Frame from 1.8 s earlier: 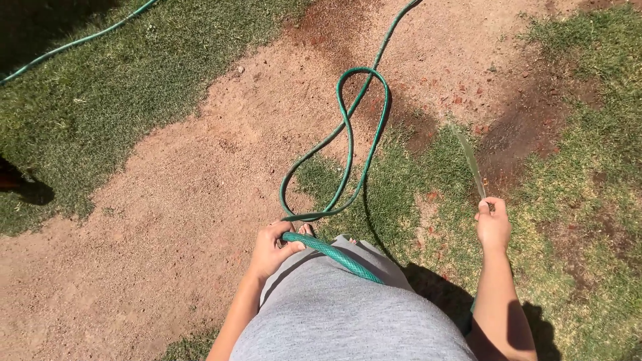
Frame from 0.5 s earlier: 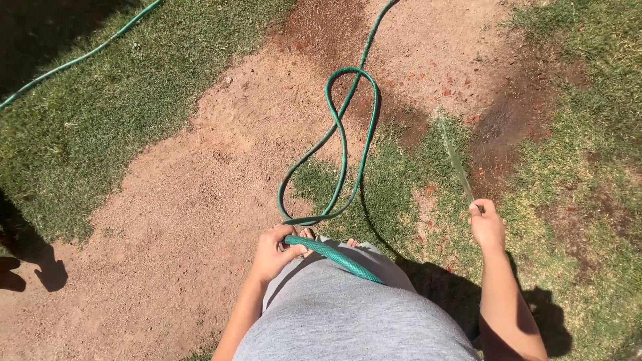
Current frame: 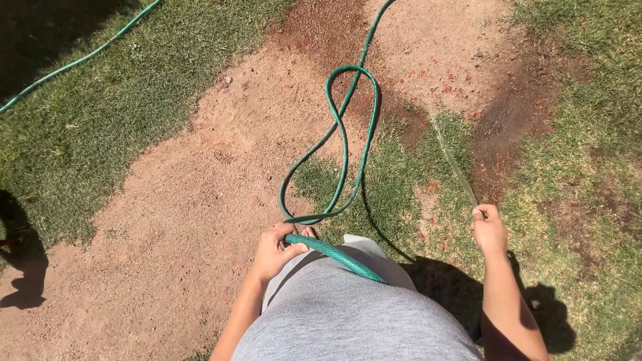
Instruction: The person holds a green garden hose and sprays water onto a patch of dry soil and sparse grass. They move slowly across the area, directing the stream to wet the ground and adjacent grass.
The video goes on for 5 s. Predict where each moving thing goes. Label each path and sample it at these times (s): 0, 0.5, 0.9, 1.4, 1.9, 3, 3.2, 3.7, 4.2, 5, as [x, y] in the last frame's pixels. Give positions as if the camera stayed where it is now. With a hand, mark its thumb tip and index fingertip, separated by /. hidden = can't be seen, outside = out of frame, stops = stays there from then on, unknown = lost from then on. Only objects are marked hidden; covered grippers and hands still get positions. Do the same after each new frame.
green garden hose: [329, 252] [332, 254] [331, 254] [336, 255] [342, 258] [334, 259] [328, 253] [340, 242] [398, 228] [418, 228]
left hand: [310, 248]/[295, 245] [312, 248]/[297, 245] [313, 248]/[298, 243] [320, 247]/[304, 241] [326, 247]/[312, 239] [312, 244]/[307, 240] [307, 237]/[301, 234] [321, 227]/[312, 227] [373, 219]/[357, 220] [391, 225]/[373, 228]
right hand: [478, 211]/[476, 209] [480, 227]/[478, 226] [489, 245]/[486, 242] [494, 268]/[491, 267] [504, 293]/[498, 291] [564, 282]/[559, 279] [568, 279]/[565, 276] [580, 241]/[578, 236] outside/[641, 154] outside

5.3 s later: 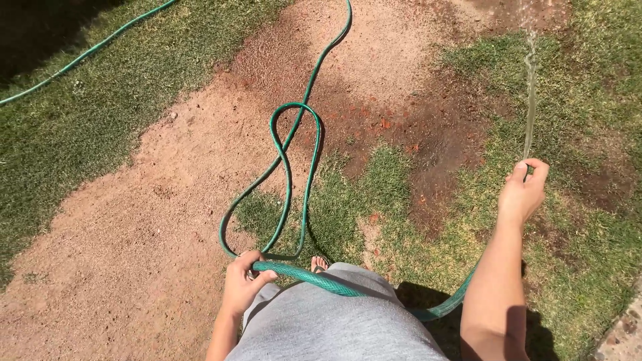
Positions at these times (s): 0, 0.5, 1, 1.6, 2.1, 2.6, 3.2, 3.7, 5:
green garden hose: [301, 275] [308, 274] [316, 274] [315, 278] [313, 280] [310, 281] stops
left hand: [275, 272]/[266, 273] [283, 269]/[273, 267] [294, 268]/[286, 264] [291, 271]/[285, 267] [288, 275]/[281, 272] [284, 280]/[276, 277] [283, 281]/[272, 281] stops
right hand: [524, 166]/[523, 162] [533, 202]/[533, 198] [546, 238]/[544, 235] [550, 221]/[549, 218] [543, 200]/[543, 195] [530, 170]/[531, 165] [524, 151]/[523, 148] [530, 153]/[528, 150] [534, 148]/[531, 145]

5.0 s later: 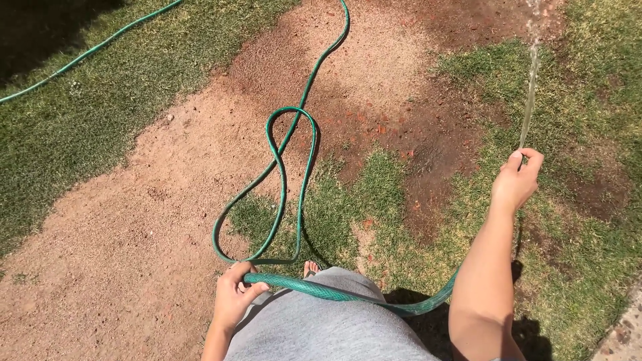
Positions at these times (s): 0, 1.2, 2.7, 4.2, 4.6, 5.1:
left hand: [266, 284]/[257, 284] [269, 283]/[259, 283] [271, 281]/[263, 280] [281, 278]/[274, 274] stops
right hand: [520, 156]/[518, 153] [521, 171]/[519, 168] [467, 248]/[463, 244] [493, 258]/[491, 253] [473, 263]/[469, 260] [508, 260]/[505, 255]

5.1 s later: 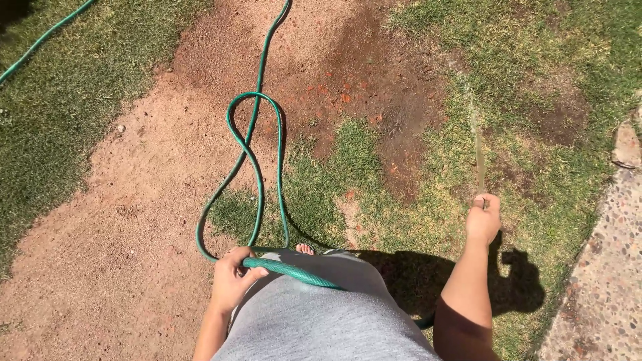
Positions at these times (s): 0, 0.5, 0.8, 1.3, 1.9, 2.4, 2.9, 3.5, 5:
left hand: [264, 269]/[257, 266] [264, 270]/[257, 267] [264, 269]/[259, 266] [267, 268]/[261, 265] [263, 274]/[257, 272] [261, 279]/[254, 279] [262, 282]/[253, 280] [265, 283]/[253, 282] [273, 276]/[259, 278]
right hand: [482, 202]/[478, 198] [477, 199]/[472, 196] [453, 212]/[448, 209] [477, 220]/[469, 214] [452, 192]/[450, 189] [412, 188]/[409, 186] [412, 183]/[408, 179] [423, 164]/[419, 162] [427, 165]/[423, 163]

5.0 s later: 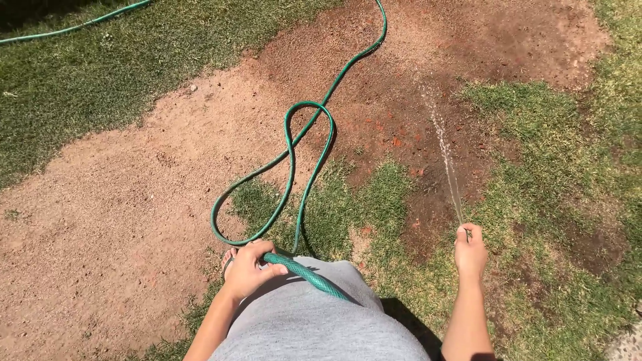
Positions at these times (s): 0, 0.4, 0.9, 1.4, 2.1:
right hand: [462, 231]/[458, 228] [479, 238]/[478, 234] [485, 240]/[486, 236] [502, 251]/[502, 247] [498, 260]/[498, 255]

